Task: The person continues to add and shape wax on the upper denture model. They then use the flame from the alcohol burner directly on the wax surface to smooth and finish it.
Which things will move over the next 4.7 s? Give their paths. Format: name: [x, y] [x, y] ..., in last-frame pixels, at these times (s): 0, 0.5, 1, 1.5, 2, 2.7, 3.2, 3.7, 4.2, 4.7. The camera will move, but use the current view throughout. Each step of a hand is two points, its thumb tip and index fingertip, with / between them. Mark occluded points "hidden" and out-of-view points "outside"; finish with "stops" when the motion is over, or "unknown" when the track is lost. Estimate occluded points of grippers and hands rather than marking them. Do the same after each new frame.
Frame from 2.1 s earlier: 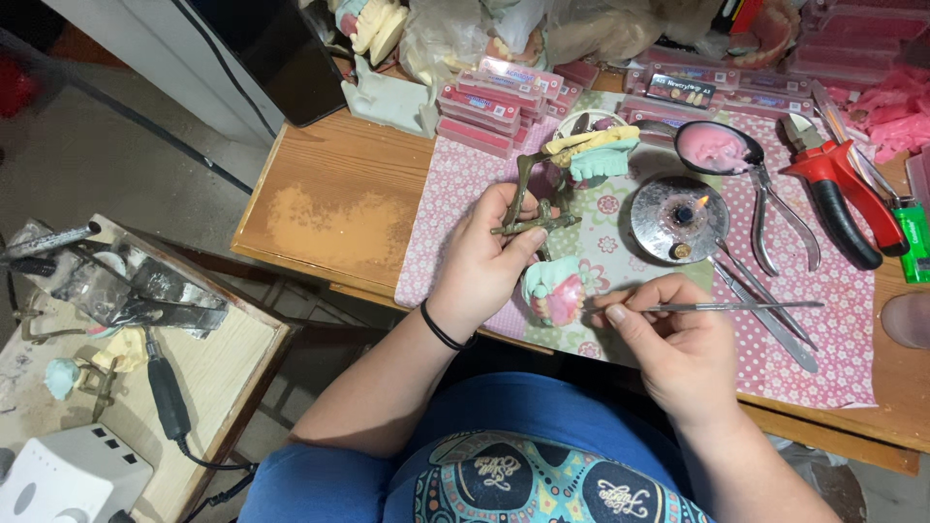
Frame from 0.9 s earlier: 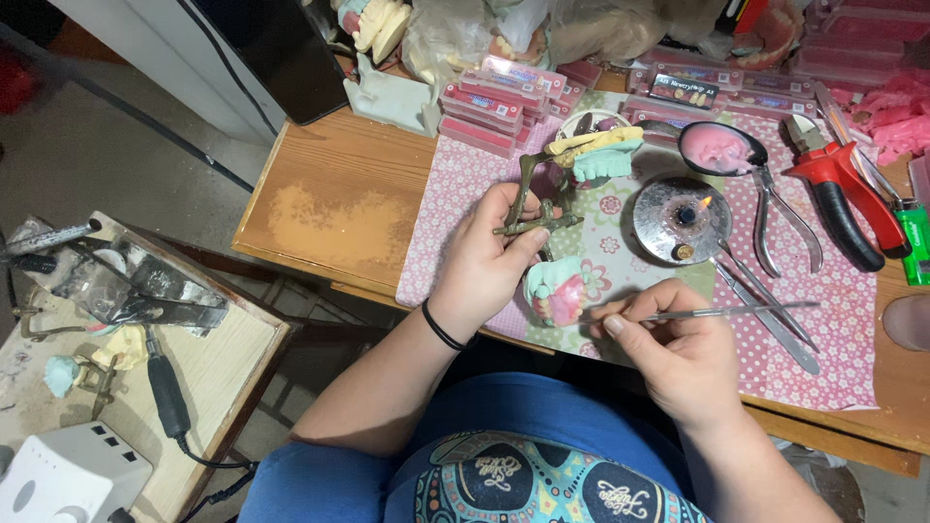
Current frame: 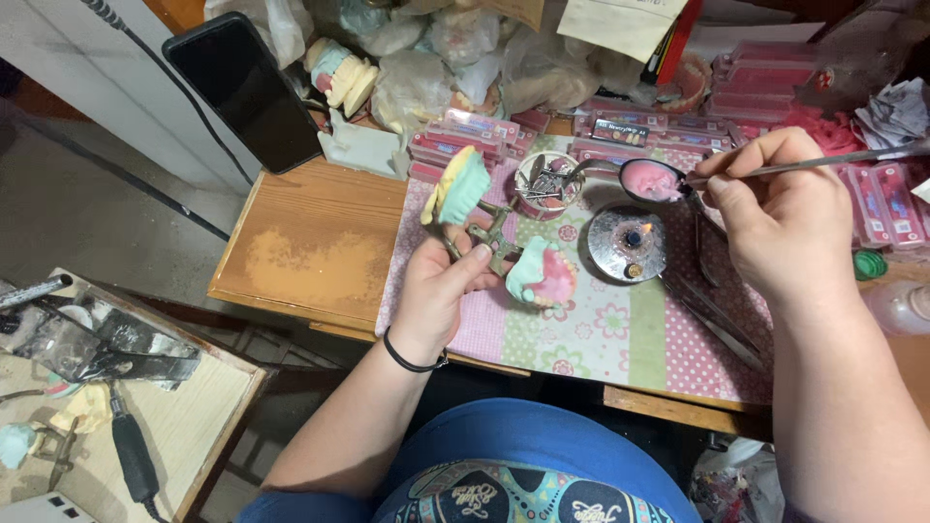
thin metal wax carver: [806, 164] [821, 205] outside [909, 366] [669, 317] [670, 313] [684, 332] [686, 344] outside [817, 334]
plastic alcohol torch bottle: [901, 307] [901, 307] [901, 307] [869, 314] [603, 317] [605, 316] [619, 331] [623, 345] [886, 309] [847, 315]
left hand: [484, 251]/[463, 256] [500, 267]/[497, 241] [499, 265]/[492, 239] [485, 251]/[487, 232] [479, 258]/[482, 247] [479, 259]/[482, 251] [478, 255]/[479, 230] [479, 258]/[473, 226] [504, 267]/[488, 218] [512, 264]/[497, 206]
right hand: [722, 179]/[740, 177] [769, 217]/[860, 160] outside/[890, 344] [836, 314]/[908, 345] [591, 346]/[650, 341] [587, 337]/[644, 339] [594, 357]/[655, 355] [598, 373]/[660, 374] [855, 311]/outside outside

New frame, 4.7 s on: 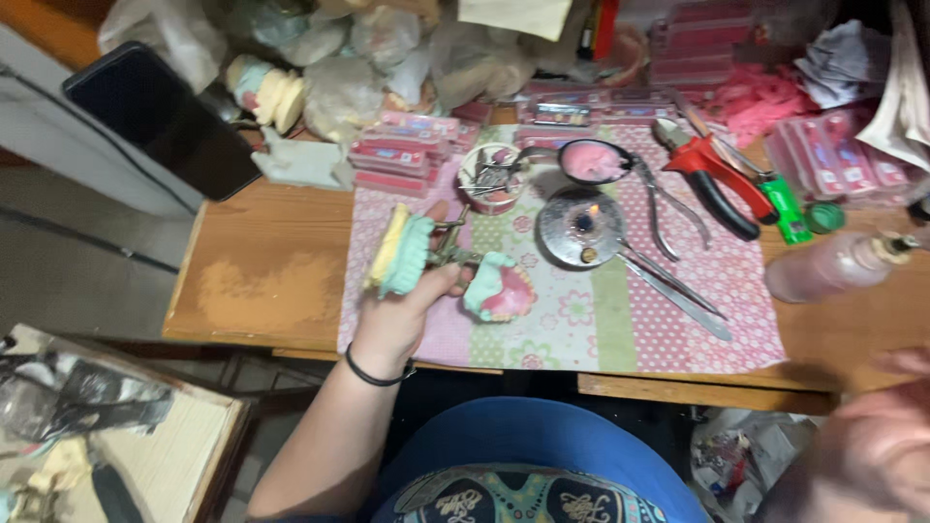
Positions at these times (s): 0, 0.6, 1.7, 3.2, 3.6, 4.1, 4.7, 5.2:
articulator with denture models: [448, 261] [455, 270] [467, 266] stops
thin metal wax carver: [767, 302] [615, 310] [623, 320] [619, 318] [621, 317] [622, 318] [619, 323] [617, 325]
left hand: [457, 268]/[436, 209] [454, 269]/[446, 262] [450, 273]/[427, 225] stops
right hand: outside/[895, 362] [562, 306]/[572, 296] [549, 306]/[577, 304] [543, 305]/[568, 308] [542, 305]/[568, 305] [546, 306]/[573, 309] [540, 313]/[567, 316] [537, 319]/[564, 318]

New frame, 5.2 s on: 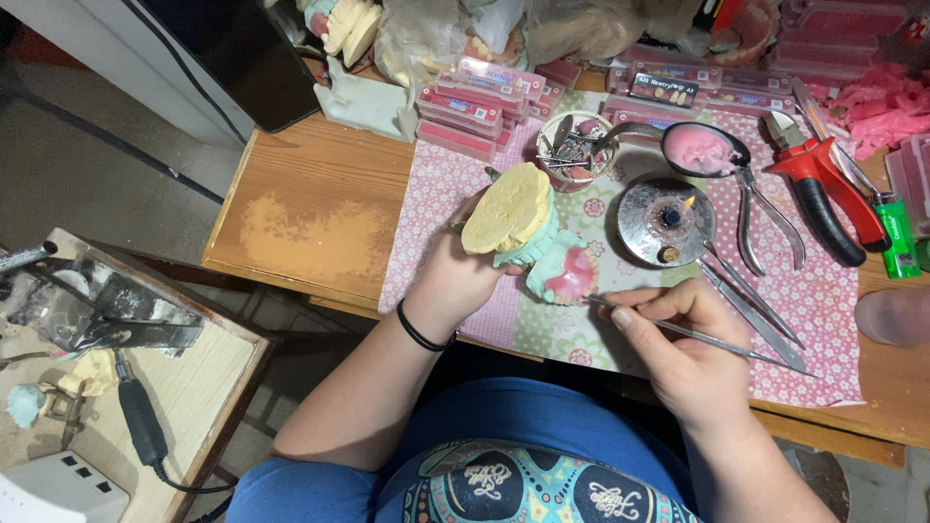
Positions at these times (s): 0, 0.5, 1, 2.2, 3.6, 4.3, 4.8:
articulator with denture models: [529, 243] [529, 243] [529, 243] [516, 234] [502, 240] [594, 301] [618, 339]
thin metal wax carver: [700, 337] [699, 336] [717, 330] [900, 178] [787, 230] [772, 244] [772, 244]
left hand: [514, 247]/[497, 190] [513, 245]/[495, 185] [523, 261]/[506, 195] [513, 234]/[514, 223] [494, 230]/[500, 177] [615, 383]/[537, 257] [573, 341]/[571, 212]
right hand: [606, 314]/[637, 318] [608, 314]/[637, 318] [638, 304]/[666, 313] [797, 159]/[837, 169] [803, 265]/[796, 240] [646, 303]/[593, 263] [663, 302]/[620, 271]

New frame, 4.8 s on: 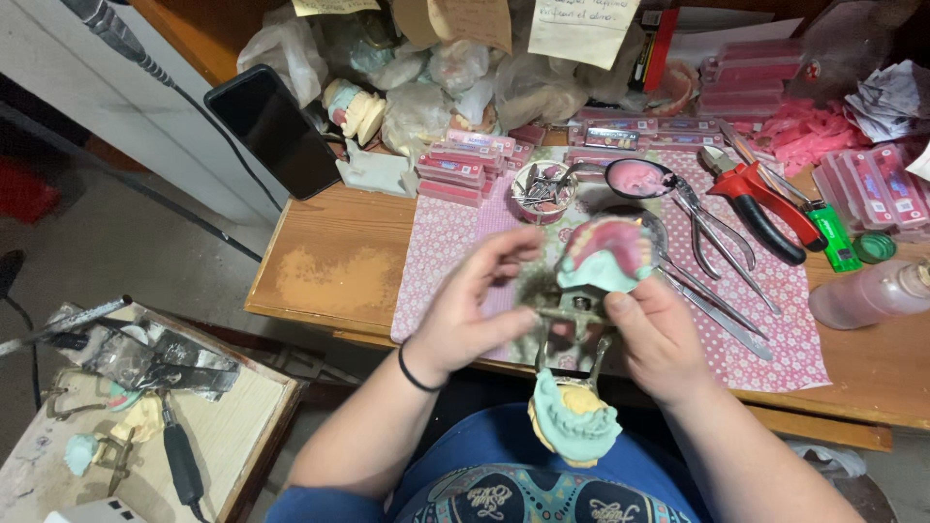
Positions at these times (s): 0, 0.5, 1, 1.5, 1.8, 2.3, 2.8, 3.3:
articulator with denture models: [581, 327] [560, 320] [543, 307] [540, 298] [533, 301] [527, 331] stops
plastic alcohol torch bottle: [869, 295] [869, 295] [869, 295] [868, 298] [712, 304] [584, 296] [600, 291] [609, 296]
left hand: [540, 327]/[530, 229] [575, 295]/[579, 233] [539, 269]/[573, 249] [550, 264]/[554, 225] [545, 261]/[540, 249] [547, 291]/[548, 276] [542, 297]/[539, 284] [537, 291]/[536, 283]
right hand: [610, 291]/[577, 273] [582, 291]/[609, 266] [919, 325]/[881, 349] [842, 297]/[837, 296] [679, 327]/[733, 289] [569, 320]/[610, 258] [587, 311]/[629, 261] [596, 316]/[638, 267]

